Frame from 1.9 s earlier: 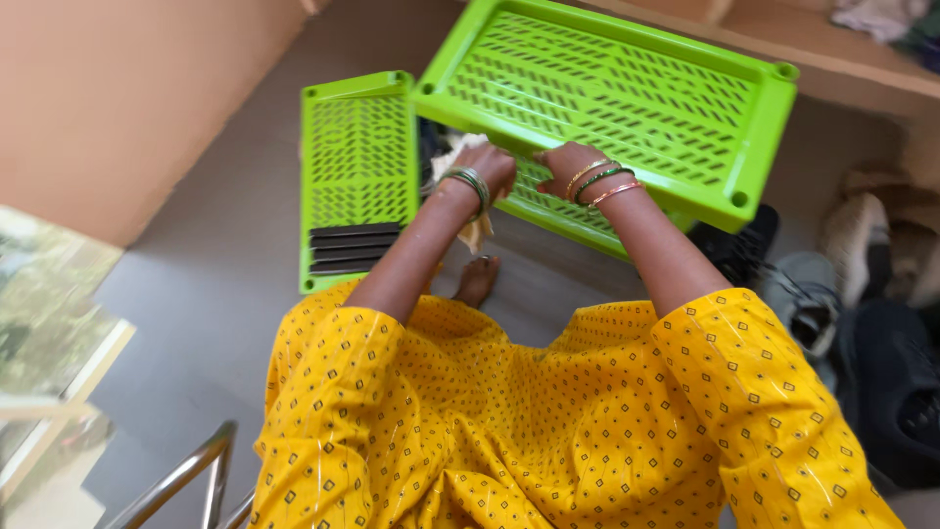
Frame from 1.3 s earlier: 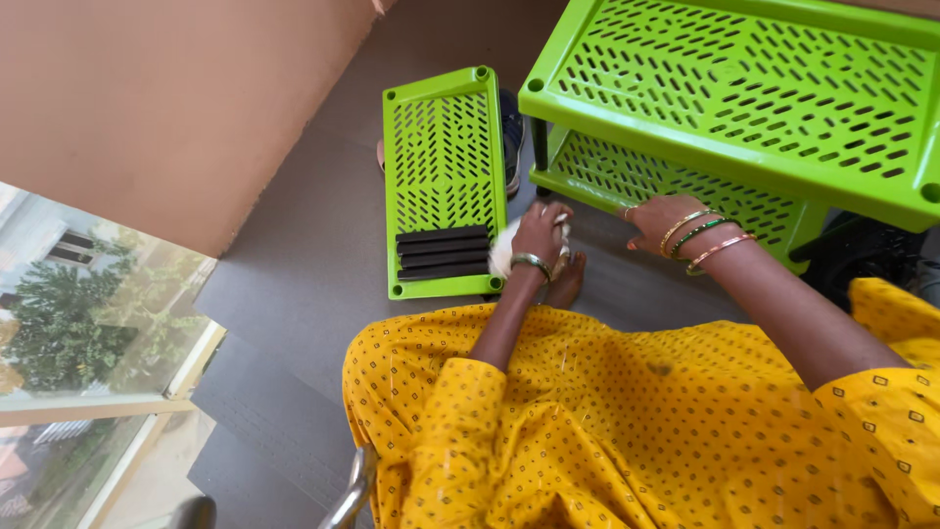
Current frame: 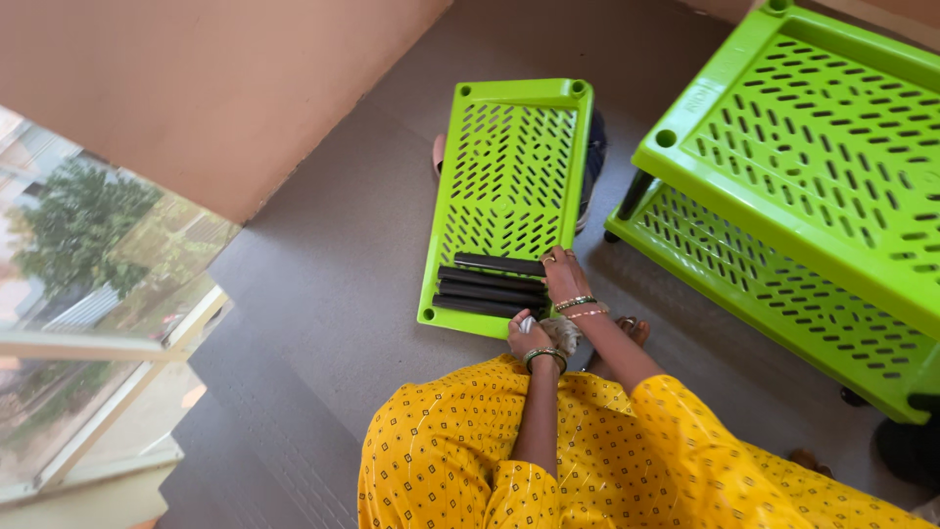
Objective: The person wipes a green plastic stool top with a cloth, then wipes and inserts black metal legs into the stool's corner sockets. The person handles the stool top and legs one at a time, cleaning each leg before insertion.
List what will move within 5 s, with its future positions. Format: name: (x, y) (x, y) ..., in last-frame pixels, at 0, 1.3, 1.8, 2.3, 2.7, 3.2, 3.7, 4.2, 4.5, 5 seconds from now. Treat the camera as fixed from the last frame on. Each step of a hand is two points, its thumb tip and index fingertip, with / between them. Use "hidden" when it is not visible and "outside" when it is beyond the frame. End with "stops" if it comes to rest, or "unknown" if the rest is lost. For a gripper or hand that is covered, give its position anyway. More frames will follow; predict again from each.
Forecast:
white cleaning cloth: (555, 334) (817, 398) (749, 360) (765, 385) (725, 347) (751, 379) (716, 345) (735, 356) (724, 374) (749, 370)
black tube leg: (504, 264) (852, 356) (764, 356) (735, 355) (739, 349) (730, 367) (738, 338) (730, 327) (714, 338) (734, 325)
left hand: (531, 321)/(526, 312) (859, 340)/(886, 321) (789, 325)/(783, 285) (805, 353)/(813, 323) (742, 277)/(728, 254) (796, 328)/(781, 302) (728, 274)/(718, 250) (768, 319)/(749, 296) (757, 311)/(745, 290) (782, 332)/(758, 302)
right hand: (546, 278)/(542, 260) (850, 400)/(883, 380) (808, 357)/(838, 307) (771, 348)/(781, 289) (760, 332)/(775, 285) (781, 323)/(773, 282) (779, 302)/(762, 272) (775, 287)/(774, 255) (770, 297)/(764, 261) (801, 293)/(788, 255)

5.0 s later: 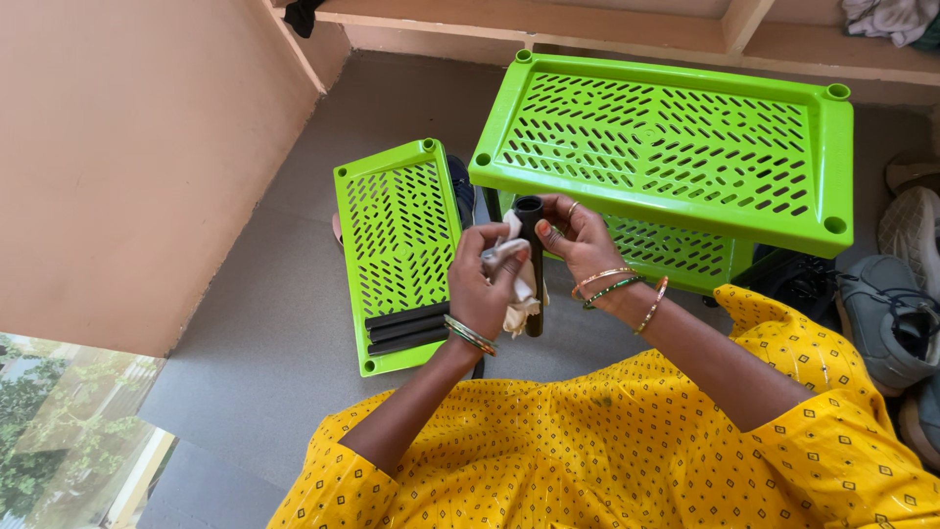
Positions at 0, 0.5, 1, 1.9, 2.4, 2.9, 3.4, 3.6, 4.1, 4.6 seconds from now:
white cleaning cloth: (517, 279) (504, 283) (504, 282) (503, 230) (504, 244) (520, 270) stops
black tube leg: (532, 266) (530, 277) (539, 278) (524, 245) (515, 254) (501, 292) (508, 284) (503, 290) (501, 298) (501, 299)
left hand: (523, 249)/(504, 236) (516, 247)/(501, 237) (507, 238)/(491, 222) (518, 254)/(504, 229) (513, 249)/(516, 238) (524, 250)/(524, 240) (526, 251)/(526, 246) (524, 249)/(526, 249) (526, 253)/(526, 248) (531, 259)/(530, 258)
right hand: (538, 225)/(529, 207) (526, 248)/(519, 218) (507, 255)/(521, 221) (521, 237)/(519, 203) (523, 237)/(515, 205) (528, 229)/(524, 217) (543, 216)/(538, 202) (539, 225)/(531, 210) (536, 235)/(529, 218) (542, 234)/(537, 219)

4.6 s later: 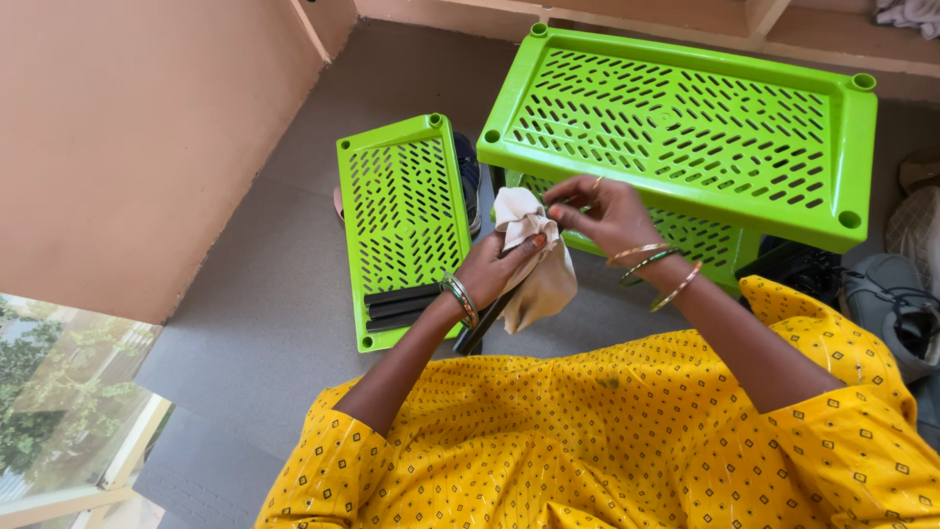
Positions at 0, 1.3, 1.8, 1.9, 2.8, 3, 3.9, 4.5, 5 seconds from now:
white cleaning cloth: (533, 257) (457, 221) (511, 218) (484, 214) (478, 223) (501, 246) (472, 229) (492, 248) (452, 211)
black tube leg: (508, 282) (549, 189) (494, 180) (491, 192) (474, 201) (483, 200) (489, 216) (479, 199) (487, 233)
left hand: (541, 242)/(539, 241) (467, 213)/(431, 197) (517, 230)/(505, 187) (481, 201)/(462, 162) (487, 212)/(479, 197) (498, 221)/(490, 203) (446, 206)/(452, 163) (474, 195)/(468, 194) (418, 172)/(432, 171)
right hand: (554, 216)/(549, 201) (571, 207)/(570, 204) (546, 213)/(528, 206) (543, 224)/(520, 207) (518, 276)/(510, 211) (518, 277)/(516, 215) (517, 269)/(510, 216) (520, 261)/(512, 209) (526, 278)/(503, 239)

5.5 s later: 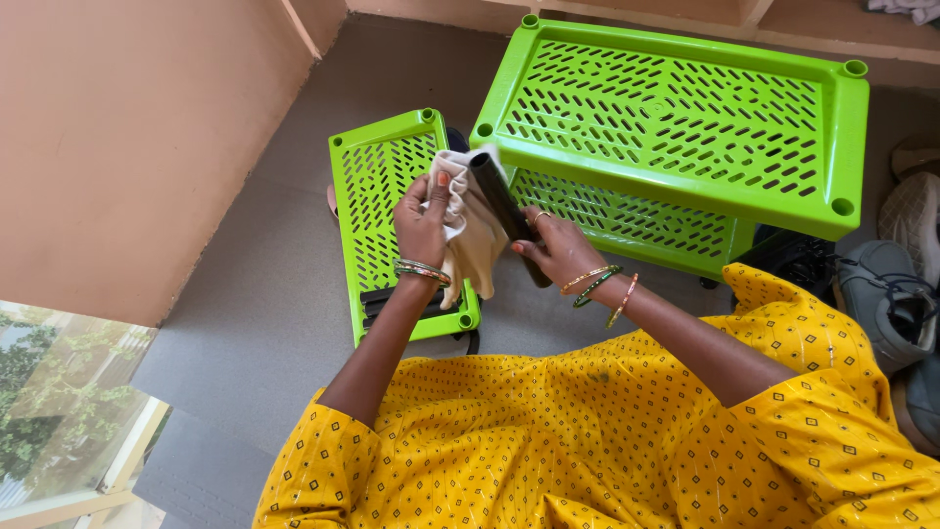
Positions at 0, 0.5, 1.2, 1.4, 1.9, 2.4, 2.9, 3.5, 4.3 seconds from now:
white cleaning cloth: (467, 223) (488, 238) (502, 245) (473, 235) (485, 234) (472, 212) (454, 226) (475, 226) (486, 240)
black tube leg: (510, 217) (533, 214) (562, 179) (546, 183) (507, 219) (505, 223) (500, 248) (512, 241) (533, 210)
left hand: (441, 175)/(455, 180) (476, 190)/(482, 188) (468, 190)/(473, 179) (446, 177)/(438, 163) (484, 201)/(484, 177) (478, 195)/(471, 167) (446, 179)/(441, 159) (469, 190)/(460, 173) (484, 196)/(483, 189)
right hand: (513, 245)/(521, 219) (549, 232)/(543, 205) (581, 196)/(580, 169) (544, 200)/(543, 166) (512, 233)/(506, 186) (509, 233)/(506, 195) (504, 267)/(491, 218) (500, 255)/(507, 222) (524, 220)/(542, 191)

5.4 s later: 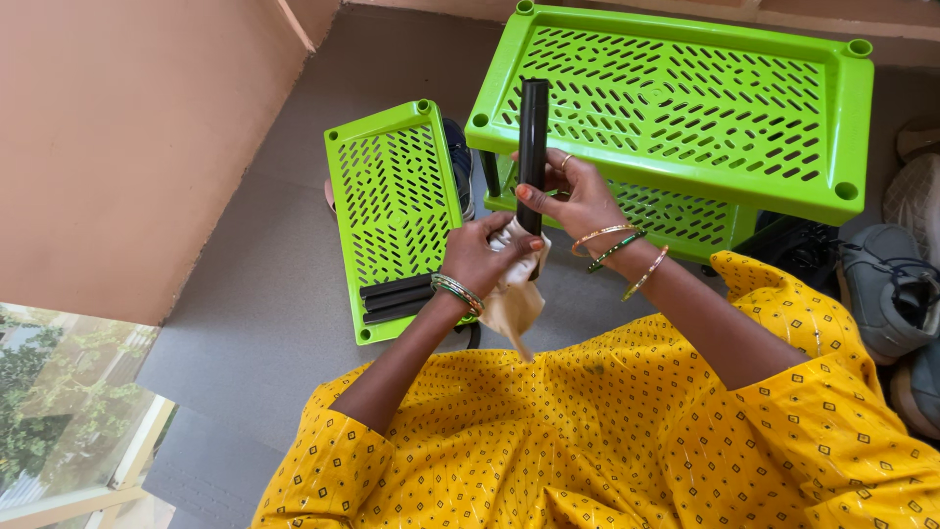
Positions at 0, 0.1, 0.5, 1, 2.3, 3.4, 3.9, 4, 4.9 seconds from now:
white cleaning cloth: (514, 287) (502, 287) (508, 266) (501, 272) (512, 274) stops
black tube leg: (532, 173) (536, 170) (563, 133) (532, 149) (409, 91) (455, 27) (447, 40) (448, 39) (462, 47)
left hand: (540, 246)/(523, 228) (529, 234)/(513, 218) (517, 225)/(522, 226) (507, 238)/(492, 252) (446, 101)/(429, 84) (473, 82)/(457, 71) (463, 100)/(454, 63) (463, 100)/(455, 64) (410, 254)/(404, 237)
right hand: (515, 197)/(516, 160) (527, 179)/(536, 146) (565, 140)/(559, 113) (535, 174)/(528, 130) (484, 123)/(483, 101) (489, 139)/(481, 95) (489, 139)/(478, 102) (488, 138)/(479, 101) (435, 227)/(434, 229)

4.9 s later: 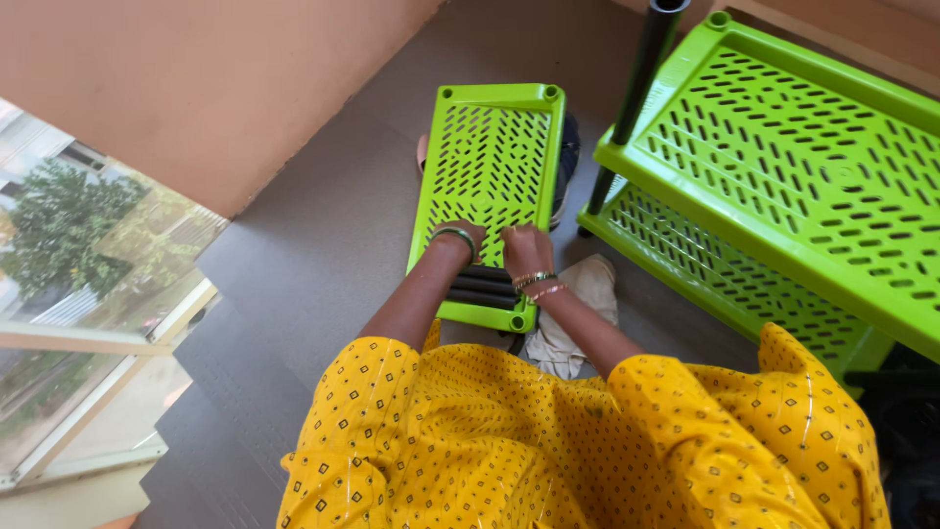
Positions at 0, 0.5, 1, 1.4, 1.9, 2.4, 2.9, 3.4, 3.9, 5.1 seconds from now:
white cleaning cloth: (582, 306) (582, 306) (582, 306) (582, 306) (582, 306) (576, 329) (623, 354) (626, 276) (581, 352) (613, 328)
black tube leg: (485, 272) (463, 274) (471, 275) (501, 246) (728, 315) outside outside outside (806, 481) outside
left hand: (475, 260)/(474, 239) (471, 267)/(471, 246) (474, 265)/(474, 245) (469, 265)/(471, 258) (525, 368)/(543, 350) (524, 378)/(537, 366) (617, 306)/(618, 284) (601, 227)/(605, 231) (626, 258)/(628, 244) (631, 283)/(625, 266)
right hand: (510, 242)/(508, 243) (507, 299)/(491, 283) (502, 296)/(488, 288) (519, 260)/(521, 243) (672, 303)/(695, 266) (846, 401)/(877, 358) (728, 357)/(757, 320) (683, 349)/(720, 310) (614, 290)/(654, 262) (655, 324)/(665, 276)

